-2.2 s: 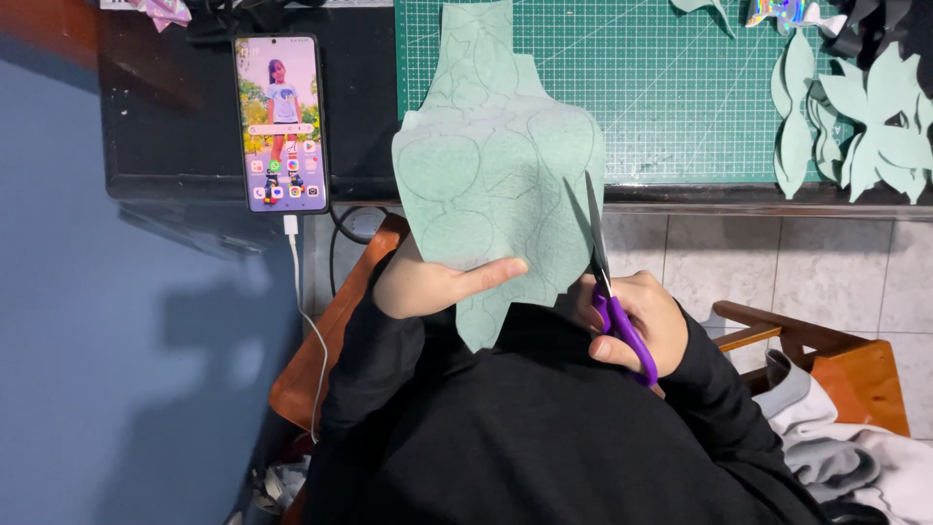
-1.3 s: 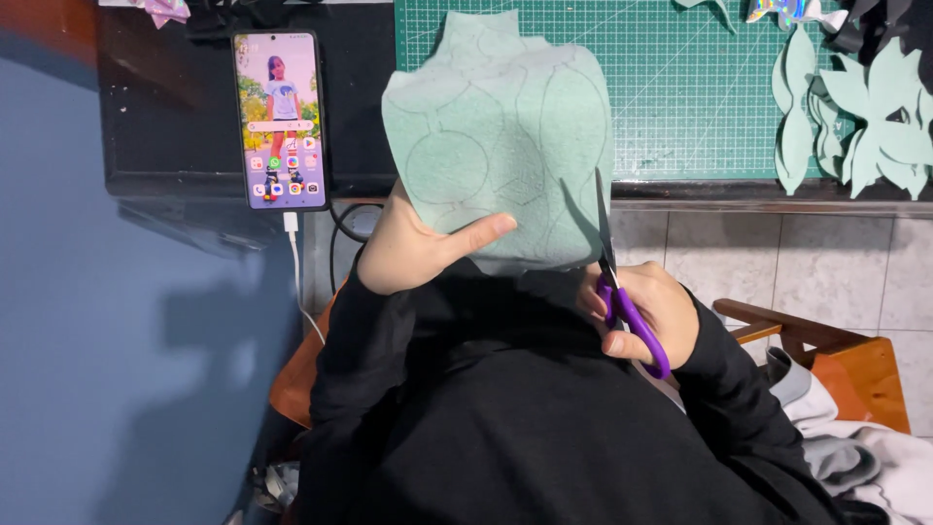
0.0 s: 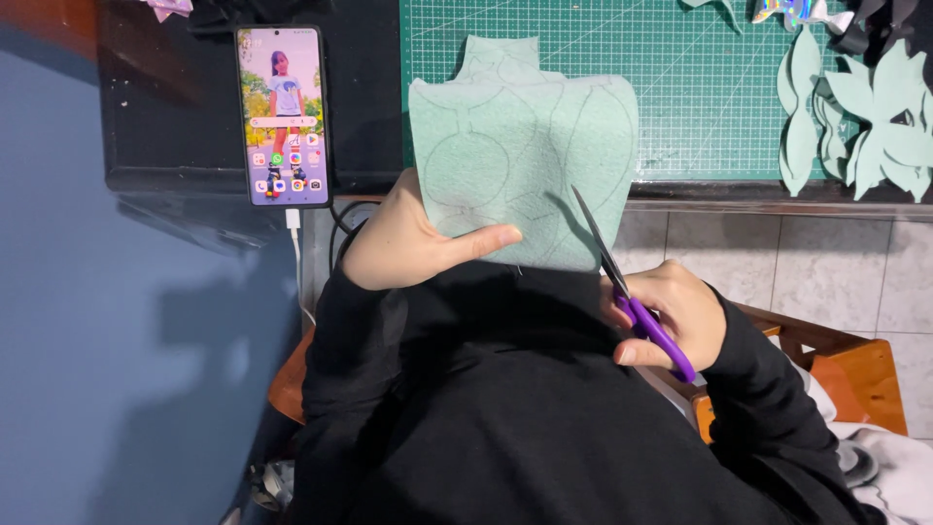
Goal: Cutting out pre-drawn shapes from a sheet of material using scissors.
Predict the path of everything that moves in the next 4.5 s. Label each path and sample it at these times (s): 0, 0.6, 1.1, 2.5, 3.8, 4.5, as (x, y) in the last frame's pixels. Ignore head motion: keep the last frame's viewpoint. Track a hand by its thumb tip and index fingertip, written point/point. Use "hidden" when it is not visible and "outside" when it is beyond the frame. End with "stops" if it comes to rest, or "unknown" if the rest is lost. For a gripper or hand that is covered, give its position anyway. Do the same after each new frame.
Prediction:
mint green sheet with drawn shapes: (523, 157) (531, 165) (533, 169) (528, 195) (528, 201) (533, 210)
purple-handled scissors: (624, 295) (619, 289) (620, 290) (618, 274) (614, 263) (621, 267)
left hand: (511, 240)/(506, 183) (514, 245)/(508, 196) (515, 246)/(512, 192) (529, 257)/(521, 208) (532, 261)/(520, 205) (493, 286)/(490, 180)
right hand: (615, 362)/(637, 325) (617, 360)/(636, 322) (612, 359)/(637, 325) (588, 326)/(557, 288) (570, 318)/(561, 293) (579, 324)/(571, 301)

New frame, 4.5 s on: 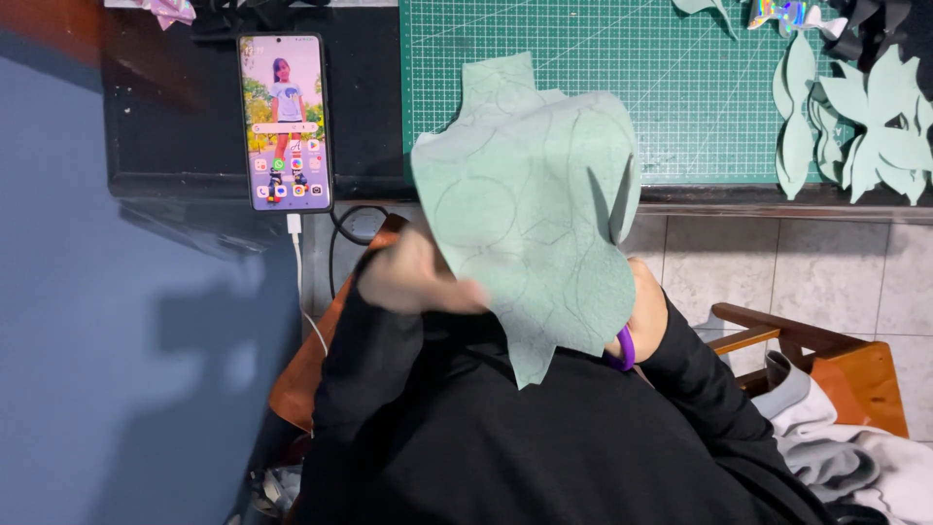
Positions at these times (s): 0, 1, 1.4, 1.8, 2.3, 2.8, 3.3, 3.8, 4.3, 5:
mint green sheet with drawn shapes: (534, 207) (565, 170) (577, 154) (577, 157) (583, 175) (585, 157) (563, 164) (588, 161) (553, 143) (559, 153)
purple-handled scissors: (621, 265) (637, 202) (638, 198) (640, 201) (647, 217) (654, 264) (641, 273) (642, 276) (630, 293) (643, 262)
left hand: (495, 283)/(492, 179) (481, 141)/(454, 120) (334, 119)/(197, 68) (326, 120)/(201, 59) (524, 266)/(534, 241) (559, 162)/(566, 117) (527, 154)/(538, 107) (571, 188)/(568, 130) (554, 166)/(534, 114) (561, 193)/(545, 156)
right hand: (580, 322)/(571, 300) (605, 246)/(582, 221) (601, 249)/(585, 217) (594, 259)/(587, 221) (599, 285)/(593, 248) (614, 313)/(594, 295) (612, 321)/(594, 280) (589, 312)/(580, 287) (592, 317)/(598, 296) (615, 321)/(608, 310)

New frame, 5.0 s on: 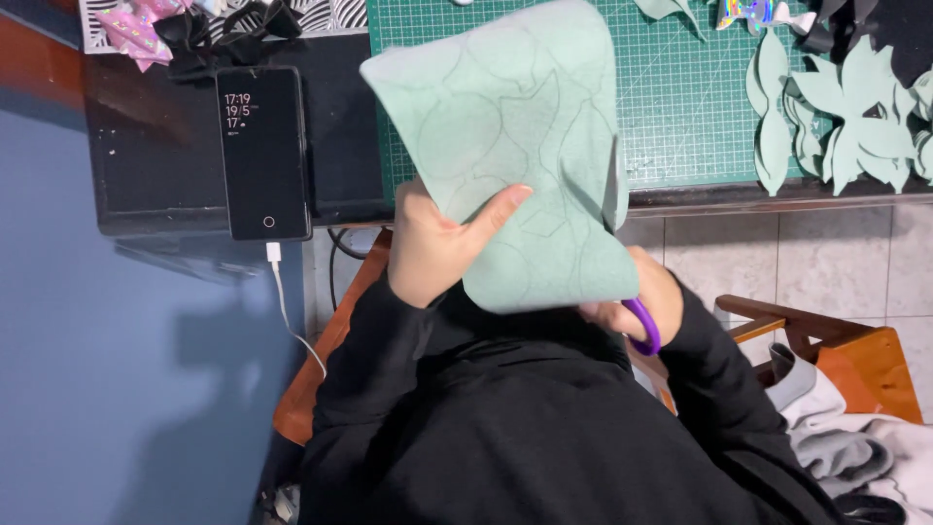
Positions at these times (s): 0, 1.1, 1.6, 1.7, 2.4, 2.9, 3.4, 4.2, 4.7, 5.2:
mint green sheet with drawn shapes: (518, 157) (506, 182) (502, 181) (502, 181) (501, 181) (507, 180) (506, 178) (505, 186) (513, 188) (509, 181)
left hand: (523, 195)/(505, 161) (527, 219)/(497, 171) (518, 219)/(492, 169) (520, 221)/(494, 169) (514, 217)/(499, 169) (518, 225)/(507, 175) (513, 228)/(502, 163) (506, 231)/(497, 164) (508, 214)/(498, 155) (512, 224)/(503, 160)
right hand: (596, 317)/(590, 306) (558, 296)/(558, 249) (562, 306)/(567, 247) (563, 305)/(566, 249) (583, 315)/(569, 308) (582, 312)/(574, 303) (586, 320)/(579, 301) (604, 325)/(613, 308) (594, 326)/(601, 312) (595, 321)/(595, 301)

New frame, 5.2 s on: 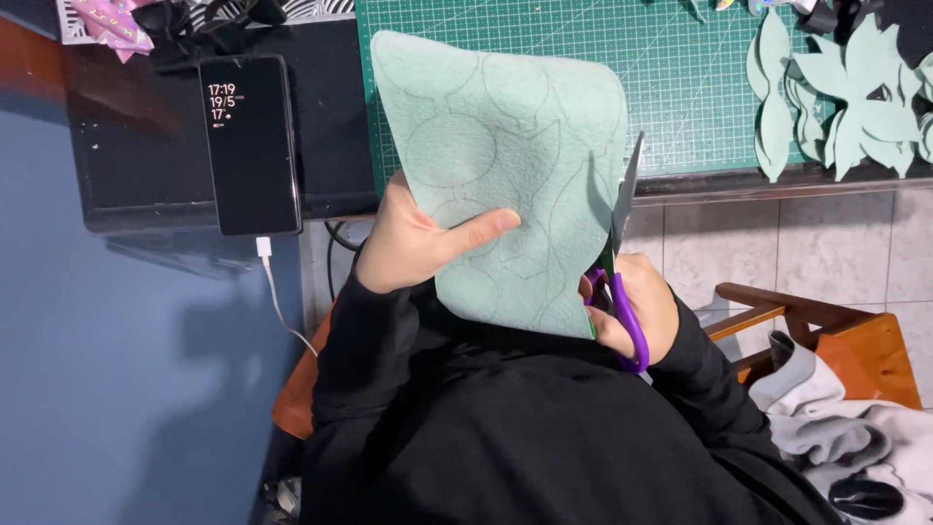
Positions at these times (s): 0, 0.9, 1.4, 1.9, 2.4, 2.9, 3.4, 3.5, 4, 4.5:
mint green sheet with drawn shapes: (506, 178) (515, 171) (515, 165) (519, 168) (527, 172) (530, 172) (539, 188) (534, 189) (539, 194) (540, 181)
left hand: (510, 222)/(499, 156) (507, 225)/(506, 160) (504, 223)/(505, 154) (507, 229)/(509, 162) (512, 235)/(512, 177) (514, 234)/(511, 177) (526, 248)/(520, 202) (527, 248)/(520, 201) (530, 247)/(523, 201) (514, 233)/(521, 151)
right hand: (595, 319)/(595, 298) (586, 316)/(595, 302) (596, 315)/(613, 309) (599, 313)/(618, 306) (603, 315)/(615, 302) (604, 314)/(623, 306) (591, 328)/(581, 302) (589, 323)/(576, 297) (577, 314)/(579, 290) (630, 338)/(640, 303)

